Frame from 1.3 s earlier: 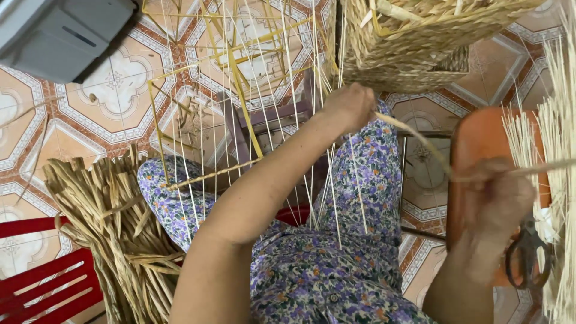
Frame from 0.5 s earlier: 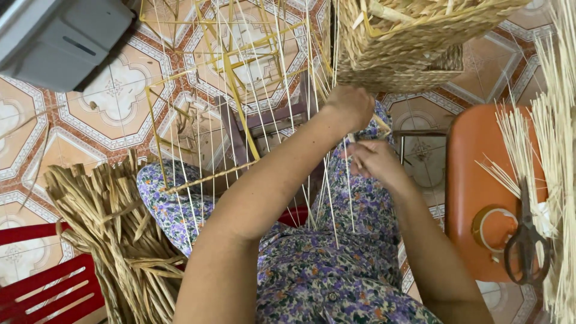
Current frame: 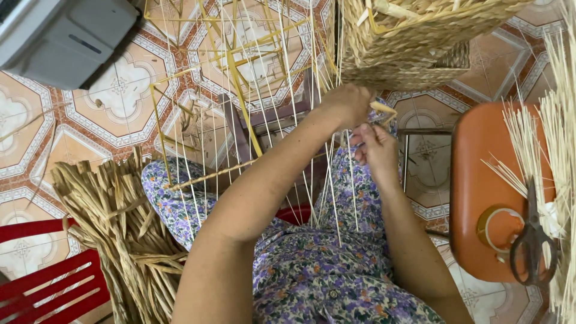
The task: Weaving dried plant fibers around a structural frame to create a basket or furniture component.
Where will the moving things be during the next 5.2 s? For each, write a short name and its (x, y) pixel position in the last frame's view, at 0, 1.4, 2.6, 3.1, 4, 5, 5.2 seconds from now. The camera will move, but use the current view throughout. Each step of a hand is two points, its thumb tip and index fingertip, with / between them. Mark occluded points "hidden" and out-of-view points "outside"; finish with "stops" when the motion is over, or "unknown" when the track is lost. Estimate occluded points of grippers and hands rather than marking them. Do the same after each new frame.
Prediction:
dried fiber strand: (387, 112) (447, 78) (370, 41) (383, 38) (408, 36) (323, 76) (387, 101)
black scissors: (533, 238) (533, 238) (533, 238) (537, 231) (387, 148) (519, 216) (502, 227)
left hand: (362, 121)/(365, 108) (373, 111)/(374, 113) (366, 93)/(368, 94) (379, 87)/(379, 85) (381, 90)/(376, 86) (314, 148)/(323, 147) (343, 179)/(349, 174)
right hand: (363, 128)/(355, 132) outside/(557, 74) (488, 187)/(490, 173) (527, 248)/(550, 240) (375, 156)/(393, 134) (520, 190)/(531, 182) (404, 170)/(398, 149)

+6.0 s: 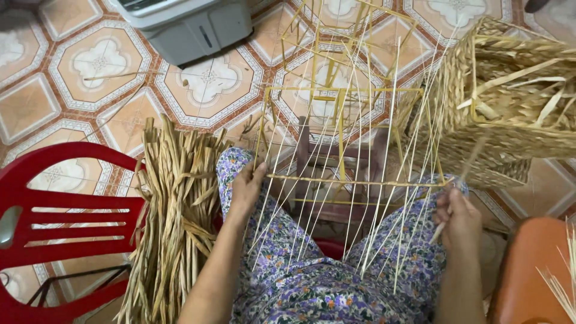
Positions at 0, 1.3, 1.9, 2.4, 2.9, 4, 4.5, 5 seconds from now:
wire frame with white reed spokes: (349, 140) (285, 71) (150, 43) (157, 77) (179, 75) (231, 104) (226, 85) (225, 93)
dried fiber strand: (466, 171) (412, 73) (390, 98) (379, 115) (365, 117) (357, 114) (365, 98) (377, 89)
left hand: (263, 165)/(262, 161) (165, 112)/(176, 107) (104, 98)/(104, 93) (133, 67)/(136, 69) (194, 62)/(197, 64) (247, 130)/(245, 132) (266, 87)/(261, 82) (290, 42)/(262, 43)
right hand: (453, 192)/(441, 189) (426, 127)/(416, 128) (392, 146)/(385, 142) (388, 150)/(381, 147) (378, 151)/(372, 148) (374, 147)/(368, 149) (379, 135)/(370, 136) (383, 128)/(374, 129)

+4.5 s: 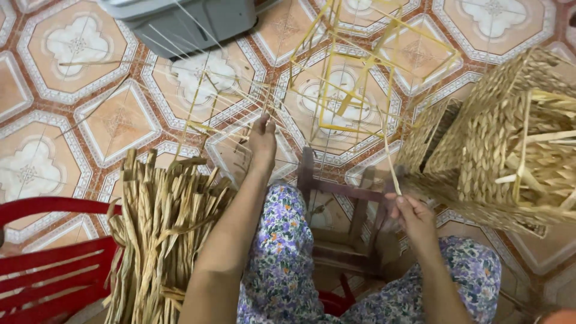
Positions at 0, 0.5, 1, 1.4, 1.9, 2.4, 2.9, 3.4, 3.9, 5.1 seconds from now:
dried fiber strand: (388, 153) (404, 145) (411, 148) (430, 166) (451, 193) (481, 247) (510, 238) (473, 212) (441, 238) (558, 218)
bare yellow wire frame: (376, 52) (376, 52) (372, 57) (375, 80) (381, 223) (396, 262) (379, 257) (361, 255) (361, 254) (352, 250)
left hand: (272, 123)/(266, 115) (304, 73)/(271, 70) (290, 58)/(290, 71) (289, 82)/(300, 93) (276, 168)/(286, 171) (359, 319)/(346, 309) (314, 296)/(314, 230) (300, 253)/(297, 249) (339, 264)/(349, 255) (333, 295)/(345, 267)
right hand: (401, 201)/(389, 198) (407, 193)/(395, 190) (410, 196)/(398, 193) (422, 207)/(411, 201) (434, 226)/(428, 217) (501, 277)/(465, 254) (472, 295)/(463, 276) (448, 247)/(444, 237) (413, 269)/(407, 254) (542, 272)/(538, 254)

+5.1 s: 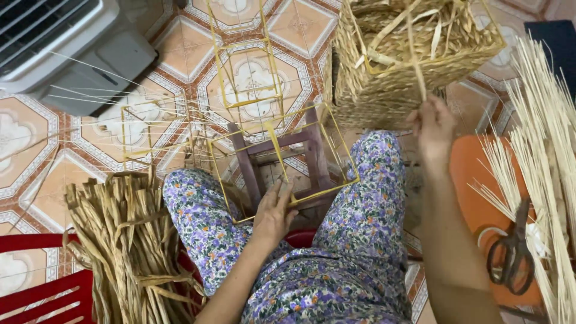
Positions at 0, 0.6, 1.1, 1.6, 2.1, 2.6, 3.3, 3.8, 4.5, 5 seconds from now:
dried fiber strand: (416, 59) (390, 6) hidden hidden hidden hidden hidden (384, 59) stops
bare yellow wire frame: (281, 162) (277, 160) (258, 158) (266, 155) (268, 157) (268, 163) stops
long dried fiber strip: hidden hidden hidden (85, 249) (90, 245) (41, 204) (177, 178) (267, 188) (222, 218) (229, 233)
left hand: (295, 213)/(289, 183) (267, 235)/(265, 220) (179, 238)/(169, 228) (111, 254)/(109, 255) (106, 258)/(111, 258) (33, 263)/(49, 256) (150, 238)/(163, 233) (240, 218)/(234, 207) (282, 197)/(272, 191) (286, 201)/(277, 197)
right hand: (424, 103)/(418, 93) (408, 35)/(409, 18) (380, 114)/(372, 107) (365, 138)/(357, 134) (366, 138)/(357, 134) (362, 140)/(354, 137) (317, 153)/(309, 145) (292, 169)/(285, 157) (298, 183)/(296, 177) (302, 181)/(301, 177)

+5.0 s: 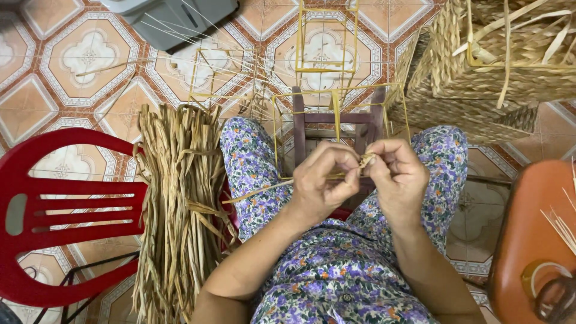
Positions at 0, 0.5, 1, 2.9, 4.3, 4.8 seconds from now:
bare yellow wire frame: (338, 128) (338, 128) (338, 128) (338, 128) (335, 136) (338, 140)
long dried fiber strip: (288, 183) (286, 184) (287, 187) (155, 244) (482, 238) (408, 193)
left hand: (357, 168)/(350, 161) (356, 162)/(353, 154) (356, 166)/(354, 160) (118, 146)/(125, 153) (276, 176)/(264, 160) (274, 170)/(272, 162)

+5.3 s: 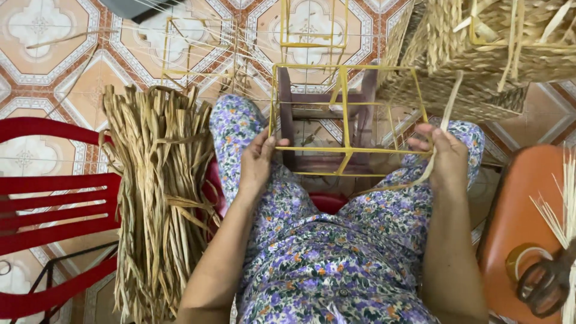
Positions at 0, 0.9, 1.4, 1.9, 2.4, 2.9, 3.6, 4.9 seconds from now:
long dried fiber strip: (430, 167) (307, 163) (300, 161) (305, 163) (285, 179) (295, 88) (299, 171) (278, 91)
left hand: (272, 137)/(274, 125) (269, 146)/(268, 129) (265, 145)/(262, 142) (269, 151)/(273, 150) (278, 150)/(275, 145) (282, 151)/(281, 141) (281, 151)/(284, 142) (268, 132)/(261, 134)
right hand: (438, 130)/(423, 127) (316, 171)/(308, 178) (309, 169)/(303, 178) (317, 173)/(317, 176) (293, 194)/(291, 198) (344, 87)/(316, 96) (299, 167)/(296, 176) outside

